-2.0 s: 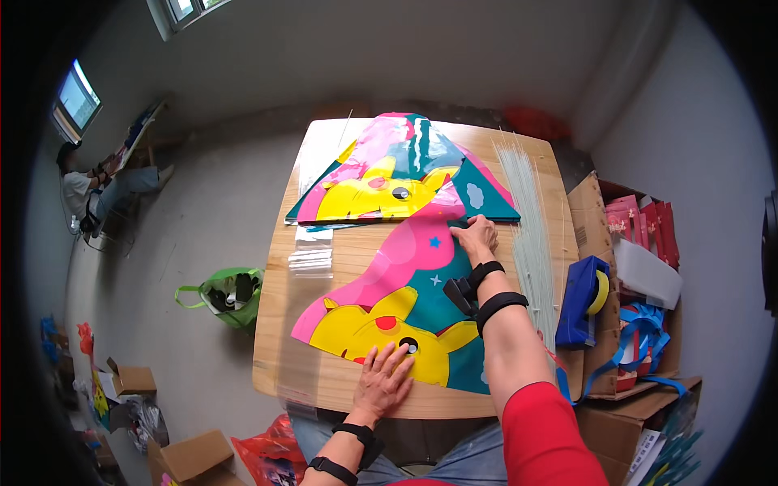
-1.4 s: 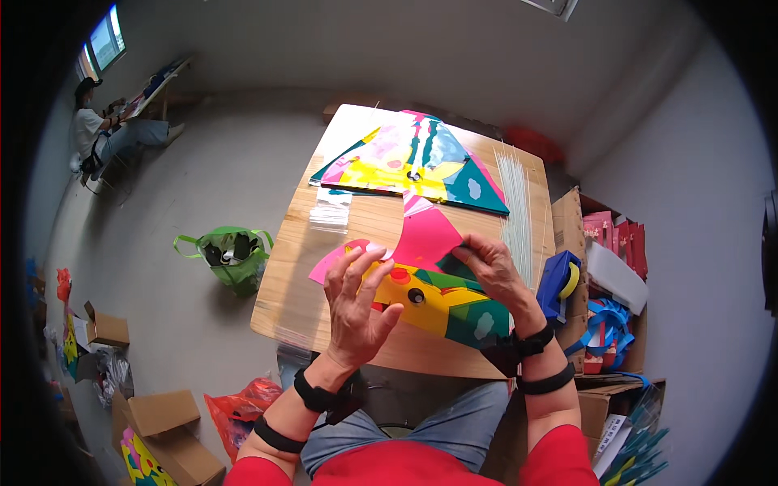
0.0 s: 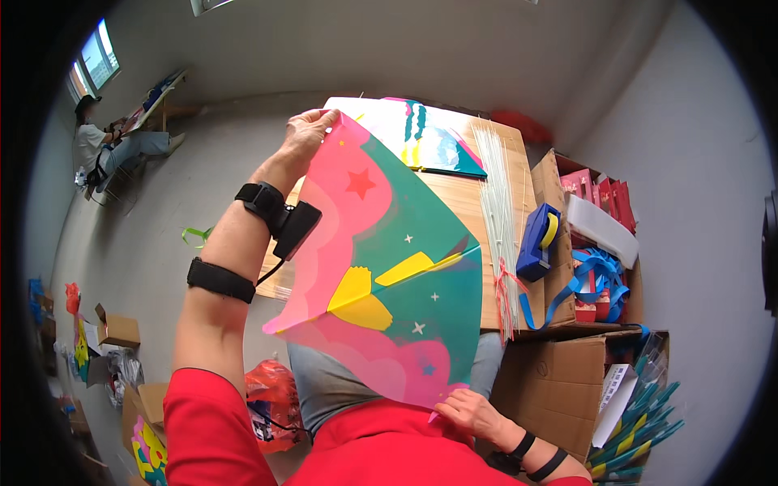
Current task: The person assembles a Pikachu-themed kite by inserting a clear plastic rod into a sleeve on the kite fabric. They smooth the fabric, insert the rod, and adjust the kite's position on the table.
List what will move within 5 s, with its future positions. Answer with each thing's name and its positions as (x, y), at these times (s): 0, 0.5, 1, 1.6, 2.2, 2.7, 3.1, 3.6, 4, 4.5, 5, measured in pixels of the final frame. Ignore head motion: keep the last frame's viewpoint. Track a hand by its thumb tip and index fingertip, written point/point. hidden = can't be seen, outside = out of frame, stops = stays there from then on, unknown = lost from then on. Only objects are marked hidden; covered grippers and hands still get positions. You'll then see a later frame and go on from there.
Pikachu kite sail: (379, 273) (399, 264) (406, 228) (398, 248) (398, 272) stops
stack of clear plastic sleeves: (321, 188) (321, 188) (321, 188) (321, 188) (321, 188) (321, 188) (327, 191) (321, 194) (321, 194) (323, 199) (334, 209)
left hand: (338, 108)/(342, 116) (340, 63)/(337, 71) (345, 60)/(341, 64) (374, 299)/(370, 271) (328, 288)/(321, 264) (335, 220)/(330, 192) (349, 200)/(335, 182) (340, 216)/(323, 192) (270, 269)/(267, 257) (285, 233)/(276, 219) (291, 237)/(281, 223)
right hand: (447, 414)/(442, 410) (453, 428)/(455, 424) (412, 391)/(412, 386) (404, 322)/(410, 295) (411, 281)/(416, 257) (414, 287)/(417, 260) (412, 293)/(416, 264) (412, 290)/(415, 262) (410, 285)/(418, 257) (369, 165)/(368, 166) (346, 138)/(355, 130)

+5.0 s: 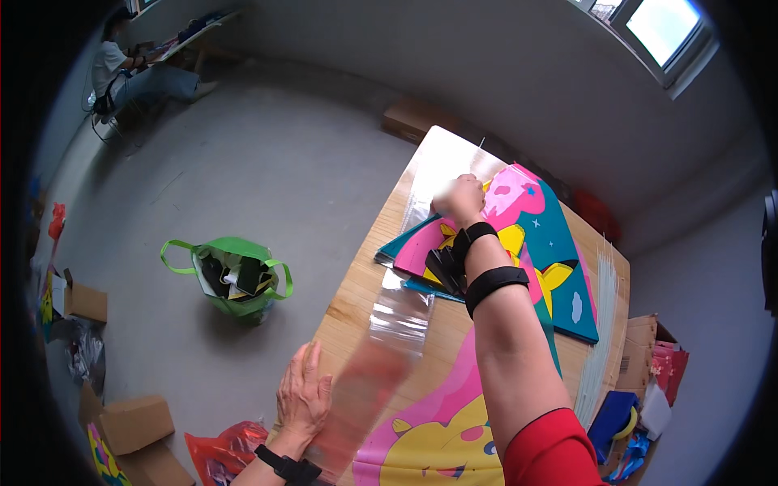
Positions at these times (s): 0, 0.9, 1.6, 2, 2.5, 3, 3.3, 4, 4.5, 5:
stack of clear plastic sleeves: (399, 318) (400, 316) (397, 278) (390, 277) (402, 262) (391, 272) (394, 295) stops
left hand: (330, 376)/(315, 344) (338, 378)/(315, 341) (344, 397)/(346, 371) (347, 374)/(345, 347) (418, 343)/(412, 303) (355, 314)/(343, 286) (374, 396)/(394, 371) (421, 457)/(425, 427) (423, 459)/(450, 440) outside/(446, 466)
right hand: (445, 200)/(460, 191) (436, 206)/(452, 197) (459, 153)/(488, 136) (437, 276)/(437, 248) (465, 249)/(465, 248) (437, 266)/(440, 259) (472, 336)/(481, 310) outside/(507, 466) outside (458, 445)/(465, 420)

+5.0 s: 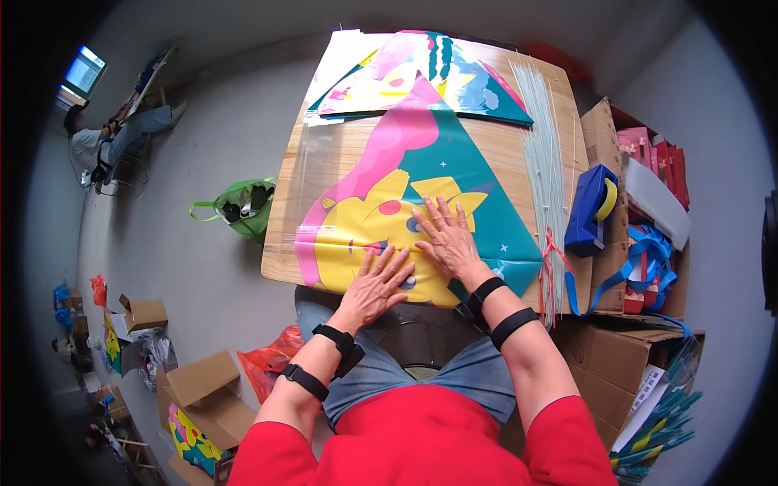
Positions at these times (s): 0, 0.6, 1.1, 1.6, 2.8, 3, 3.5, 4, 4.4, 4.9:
Pikachu kite sail: (407, 231) (414, 238) (405, 236) (413, 233) (393, 222) (381, 218) (397, 213) stops
left hand: (407, 298)/(412, 264) (378, 269)/(364, 235) (380, 271)/(357, 232) (342, 234)/(322, 206) (327, 235)/(312, 208) (406, 267)/(399, 230) (370, 249)/(347, 211) (362, 253)/(341, 207) (383, 262)/(373, 217) (377, 259)/(349, 222)
right hand: (418, 242)/(412, 212) (359, 281)/(366, 240) (499, 269)/(519, 241) unknown

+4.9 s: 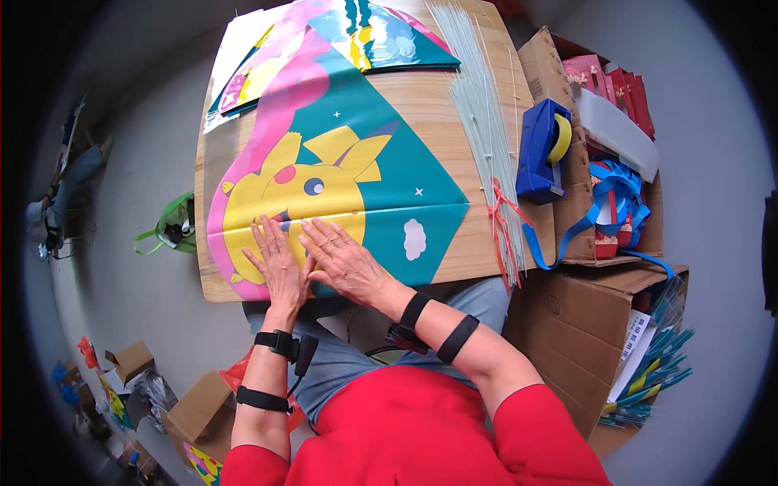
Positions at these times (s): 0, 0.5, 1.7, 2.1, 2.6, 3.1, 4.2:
left hand: (313, 250)/(272, 220) (332, 259)/(290, 221) (317, 273)/(259, 244) (308, 270)/(254, 241) unknown
right hand: (318, 275)/(314, 231) (296, 271)/(285, 227) (304, 266)/(288, 219) (361, 236)/(367, 188) (475, 212)/(481, 196) (517, 239)/(520, 240) (516, 241)/(517, 240)

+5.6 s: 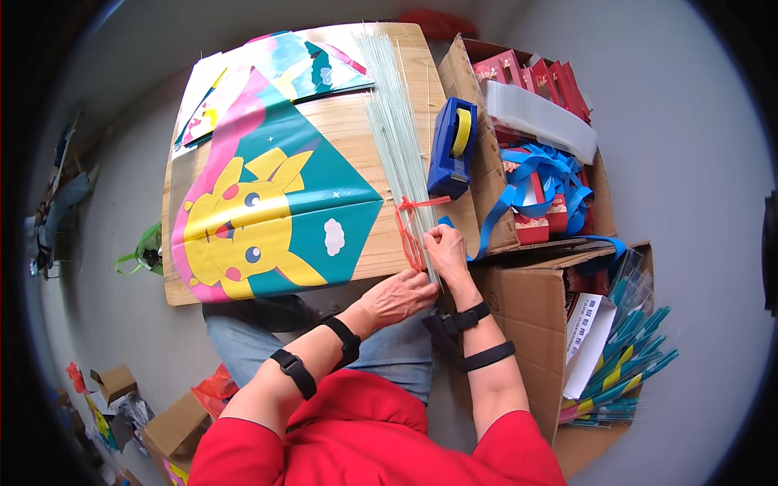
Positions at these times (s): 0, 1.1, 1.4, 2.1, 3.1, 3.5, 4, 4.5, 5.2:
thin translucent plastic rod: (423, 213) (457, 263) (454, 302) (388, 297) (394, 291) (391, 311) (387, 319) (375, 356) (295, 344)
left hand: (417, 300)/(432, 290) (443, 267)/(448, 245) (428, 249)/(444, 229) (383, 305)/(396, 306) (379, 304)/(388, 306) (384, 319)/(391, 321) (381, 327)/(389, 324) (338, 356)/(358, 349) (304, 347)/(311, 334)
right hand: (426, 235)/(430, 240) (444, 350)/(441, 349) (479, 356)/(483, 345) (568, 325)/(567, 326) (569, 310)/(569, 311) (564, 304)/(561, 306) (602, 312)/(607, 309) (516, 352)/(526, 346) (449, 333)/(458, 332)

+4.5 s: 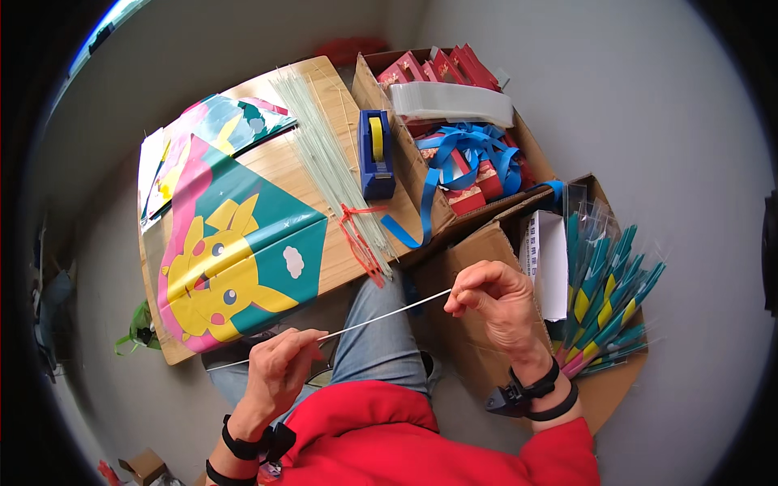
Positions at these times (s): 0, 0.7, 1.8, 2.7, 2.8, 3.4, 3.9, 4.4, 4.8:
thin translucent plastic rod: (334, 334) (272, 348) (255, 264) (255, 270) (255, 270) (253, 264) stops
left hand: (310, 349)/(323, 336) (281, 351)/(282, 334) (260, 270)/(258, 260) (276, 291)/(272, 272) (274, 286)/(270, 269) (263, 262)/(260, 259) (254, 265)/(250, 262) stops
right hand: (459, 297)/(465, 287) (399, 302)/(404, 296) (271, 258)/(271, 255) (286, 257)/(284, 251) (283, 256)/(283, 253) stops

